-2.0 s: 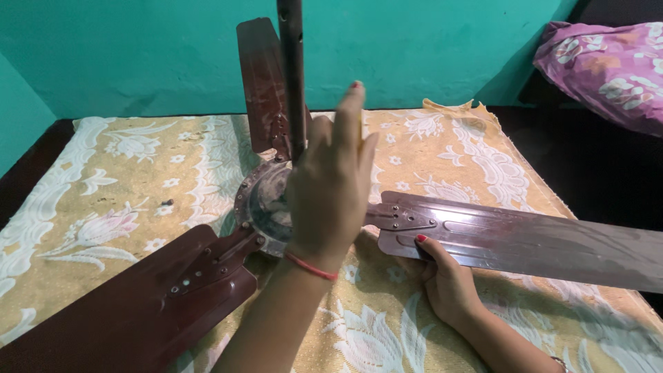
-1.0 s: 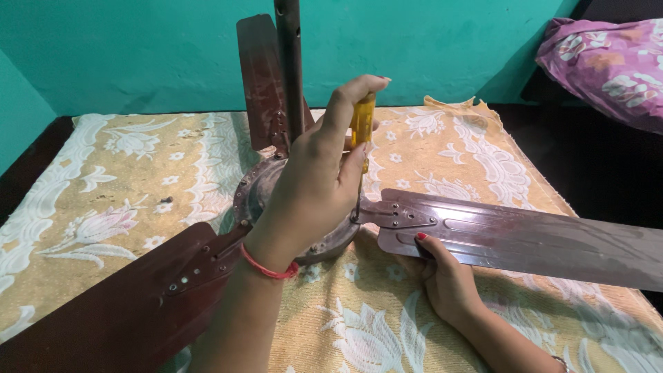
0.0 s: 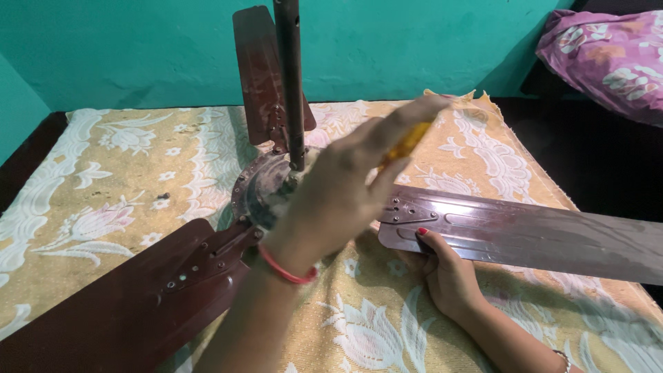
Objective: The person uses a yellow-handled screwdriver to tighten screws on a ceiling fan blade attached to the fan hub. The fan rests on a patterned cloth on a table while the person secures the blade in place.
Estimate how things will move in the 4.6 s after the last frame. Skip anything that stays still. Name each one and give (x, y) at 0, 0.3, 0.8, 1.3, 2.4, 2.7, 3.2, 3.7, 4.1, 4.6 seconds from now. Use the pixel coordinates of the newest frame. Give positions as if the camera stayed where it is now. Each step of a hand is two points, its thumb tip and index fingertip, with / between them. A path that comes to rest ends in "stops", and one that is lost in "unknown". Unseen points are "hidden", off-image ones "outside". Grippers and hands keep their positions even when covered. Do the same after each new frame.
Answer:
yellow-handled screwdriver: (399, 151) (354, 135) (364, 135) (363, 133) (354, 133) (362, 134) (367, 133) (360, 128) (353, 130) (363, 138)
left hand: (420, 159)/(445, 93) (373, 117)/(350, 61) (390, 132)/(372, 60) (386, 134)/(369, 61) (367, 132)/(349, 59) (375, 136)/(360, 65) (383, 131)/(374, 66) (379, 132)/(368, 63) (382, 128)/(357, 61) (381, 135)/(373, 69)

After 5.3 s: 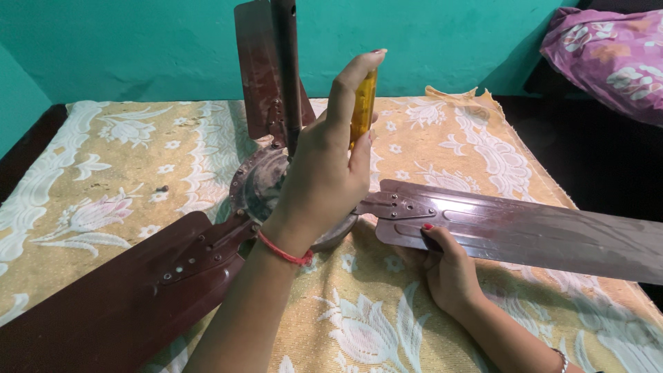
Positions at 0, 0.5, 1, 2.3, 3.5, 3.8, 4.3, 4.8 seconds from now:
yellow-handled screwdriver: (358, 133) (365, 129) (367, 135) (371, 130) (368, 137) (364, 131) (372, 138) (372, 138)
left hand: (373, 128)/(368, 63) (377, 123)/(376, 61) (381, 91)/(391, 43) (393, 60)/(394, 51) (384, 85)/(383, 41) (392, 84)/(379, 51) (396, 76)/(390, 51) (402, 61)/(387, 64)
right hand: (430, 227)/(413, 225) (434, 226)/(419, 222) (453, 225)/(427, 212) (432, 229)/(413, 225) (424, 229)/(417, 221) stops

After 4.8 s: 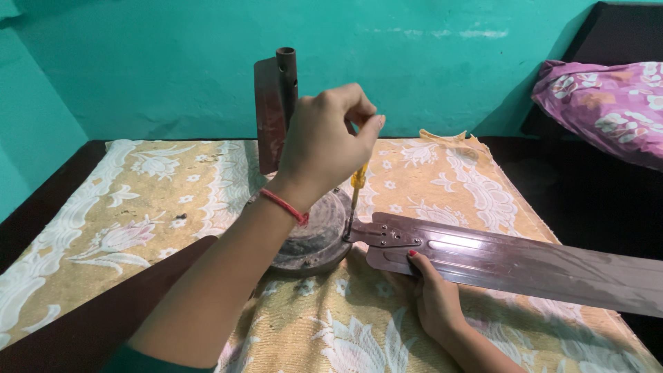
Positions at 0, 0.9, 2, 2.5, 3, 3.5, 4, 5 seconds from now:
yellow-handled screwdriver: (358, 176) (359, 177) (366, 174) (366, 177) (361, 176) (363, 176) (366, 163) (356, 166)
left hand: (381, 116)/(369, 118) (385, 110)/(376, 114) (387, 115)/(388, 107) (396, 117)/(387, 113) (386, 114)/(381, 107) (388, 120)/(375, 113) (389, 125)/(387, 109) (375, 129)/(368, 106)

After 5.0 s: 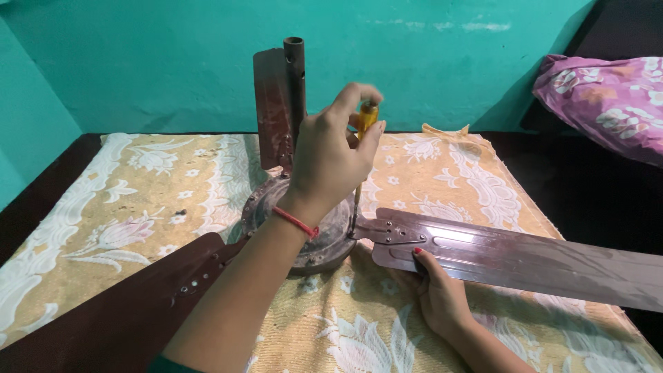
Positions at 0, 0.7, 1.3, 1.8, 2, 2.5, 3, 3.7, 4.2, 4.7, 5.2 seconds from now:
yellow-handled screwdriver: (363, 161) (359, 167) (370, 148) (372, 148) (372, 148) (373, 145) (366, 147) (365, 144) (365, 177) (370, 177) (368, 162)
left hand: (383, 122)/(376, 99) (378, 130)/(364, 97) (389, 133)/(381, 100) (390, 133)/(388, 101) (392, 130)/(384, 96) (394, 126)/(390, 102) (390, 112)/(387, 94) (387, 101)/(386, 99) (384, 109)/(382, 103) (394, 115)/(389, 108) (388, 110)/(388, 104)

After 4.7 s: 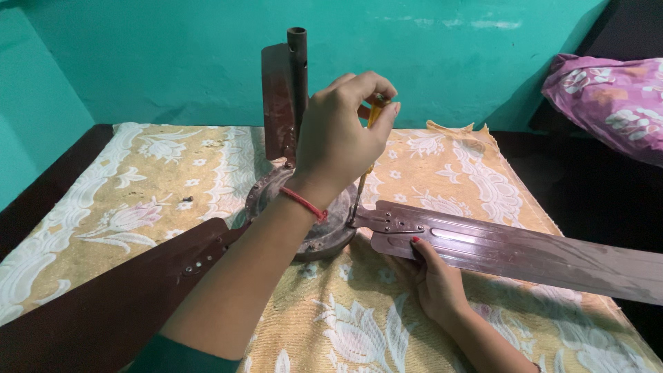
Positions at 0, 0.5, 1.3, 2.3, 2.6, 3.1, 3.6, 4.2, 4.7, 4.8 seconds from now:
yellow-handled screwdriver: (369, 166) (368, 151) (373, 128) (369, 132) (367, 133) (365, 170) (368, 163) stops
left hand: (394, 105)/(389, 98) (389, 100)/(389, 95) (393, 109)/(391, 96) (394, 98)/(395, 82) (389, 91)/(397, 76) (390, 93)/(398, 85) (389, 94)/(391, 91) (389, 90)/(389, 82) (392, 93)/(393, 84) (392, 102)/(391, 94)

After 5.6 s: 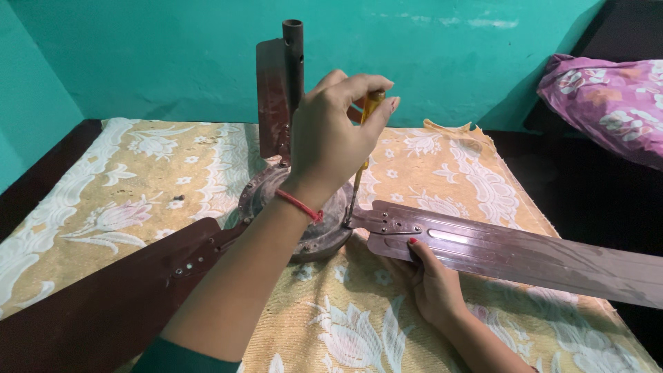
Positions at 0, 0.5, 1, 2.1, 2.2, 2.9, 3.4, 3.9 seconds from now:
left hand: (391, 102)/(384, 89) (395, 97)/(388, 84) (395, 99)/(395, 83) (383, 96)/(387, 83) (389, 92)/(391, 79) (387, 89)/(388, 81) (379, 100)/(385, 84) (385, 102)/(388, 86)

